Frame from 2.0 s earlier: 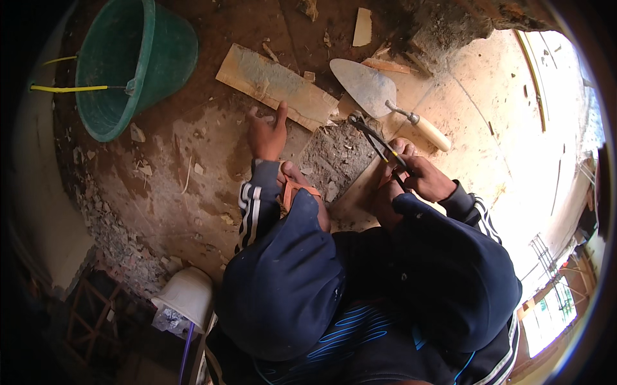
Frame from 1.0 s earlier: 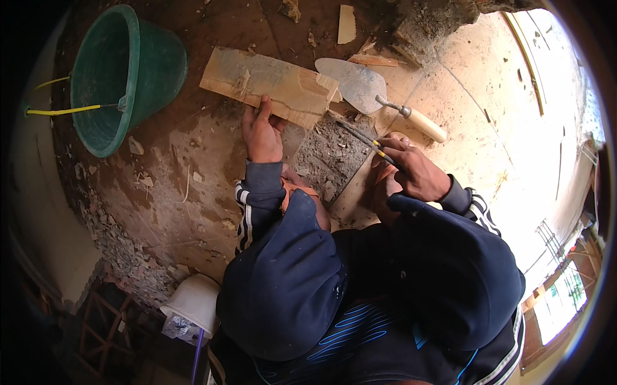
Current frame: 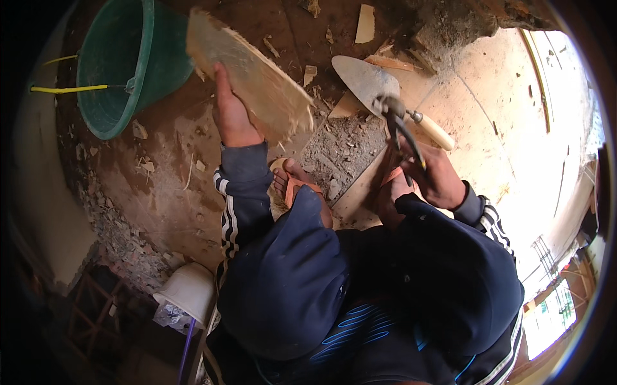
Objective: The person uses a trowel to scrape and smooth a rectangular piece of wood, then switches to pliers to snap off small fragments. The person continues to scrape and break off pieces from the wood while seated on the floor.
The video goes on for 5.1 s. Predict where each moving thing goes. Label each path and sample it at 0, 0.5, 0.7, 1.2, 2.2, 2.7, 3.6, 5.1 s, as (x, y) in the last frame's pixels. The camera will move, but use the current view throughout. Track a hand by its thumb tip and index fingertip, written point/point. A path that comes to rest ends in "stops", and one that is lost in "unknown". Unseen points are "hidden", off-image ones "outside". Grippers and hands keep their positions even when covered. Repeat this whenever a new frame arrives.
rectangular plywood piece: (253, 79) (249, 77) (243, 74) (307, 90) (273, 80) (268, 76) (275, 78) (265, 84)
black-handled pincer pliers: (401, 135) (374, 153) (376, 157) (381, 149) (382, 150) (390, 154) (387, 156) (383, 156)
left hand: (217, 68)/(238, 60) (215, 71)/(221, 67) (210, 70)/(212, 71) (275, 74)/(305, 67) (242, 76)/(254, 70) (241, 72)/(247, 66) (253, 71)/(254, 71) (244, 78)/(243, 73)
right hand: (403, 173)/(393, 146) (392, 198)/(380, 132) (400, 195)/(378, 143) (407, 195)/(385, 175) (407, 194)/(391, 179) (420, 185)/(395, 166) (411, 185)/(398, 162) (418, 189)/(386, 139)

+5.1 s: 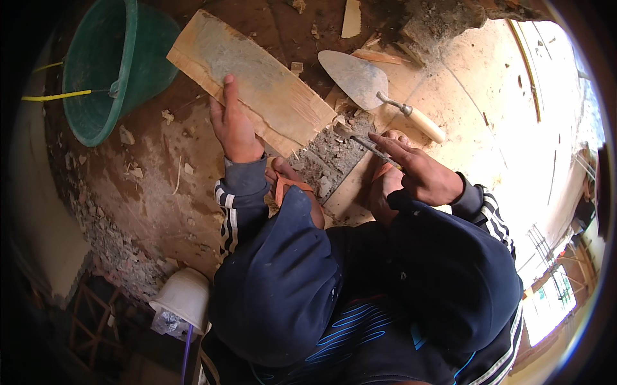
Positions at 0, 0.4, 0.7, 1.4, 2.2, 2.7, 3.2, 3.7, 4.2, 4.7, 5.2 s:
rectangular plywood piece: (251, 82) (258, 83) (256, 85) (232, 91) (265, 100) (265, 99) (264, 100) (267, 103) (287, 98) (277, 96) (280, 102)
black-handled pincer pliers: (373, 150) (371, 151) (371, 149) (374, 119) (377, 128) (364, 126) (366, 126) (365, 136) (356, 137) (368, 142) (363, 134)
left hand: (229, 77)/(228, 72) (238, 77)/(236, 72) (234, 77)/(232, 73) (207, 86)/(220, 75) (257, 91)/(253, 91) (259, 93)/(254, 96) (255, 89)/(257, 86) (257, 94)/(246, 90) (253, 98)/(293, 82) (247, 89)/(293, 81) (256, 86)/(294, 85)
right hand: (411, 183)/(376, 133) (412, 183)/(371, 136) (396, 186)/(377, 144) (380, 152)/(368, 134) (396, 142)/(364, 107) (390, 138)/(339, 114) (387, 146)/(347, 113) (384, 153)/(354, 115) (381, 139)/(360, 107) (400, 157)/(360, 117) (393, 158)/(354, 114)

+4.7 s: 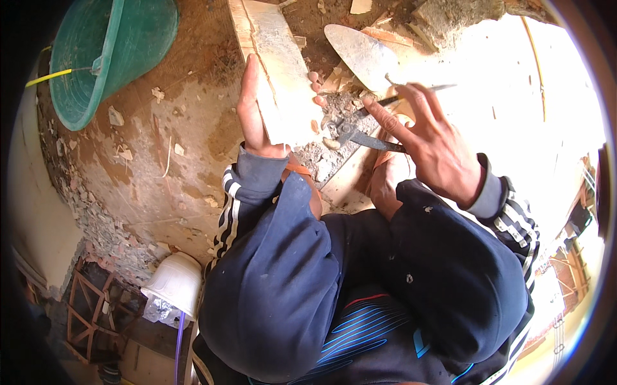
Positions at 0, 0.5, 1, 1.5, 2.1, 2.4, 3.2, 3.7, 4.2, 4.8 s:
rectangular plywood piece: (276, 70) (279, 77) (259, 78) (243, 80) (238, 95) (240, 96) (209, 91) (239, 95) (238, 95) (227, 101)
black-handled pincer pliers: (376, 125) (374, 116) (373, 118) (369, 122) (364, 126) (366, 128) (367, 125) (370, 116) (355, 100) (350, 108)
left hand: (243, 62)/(294, 55) (252, 58)/(296, 59) (249, 67)/(275, 63) (240, 75)/(257, 68) (233, 83)/(247, 80) (240, 86)/(251, 84) (226, 95)/(224, 70) (195, 89)/(246, 61) (191, 92)/(236, 61) (195, 98)/(233, 74)
right hand: (408, 144)/(369, 98) (404, 145)/(365, 93) (402, 141)/(365, 91) (389, 153)/(354, 96) (369, 128)/(342, 84) (364, 123)/(344, 85) (380, 120)/(354, 86) (401, 125)/(349, 86) (340, 144)/(321, 83) (337, 141)/(307, 87)

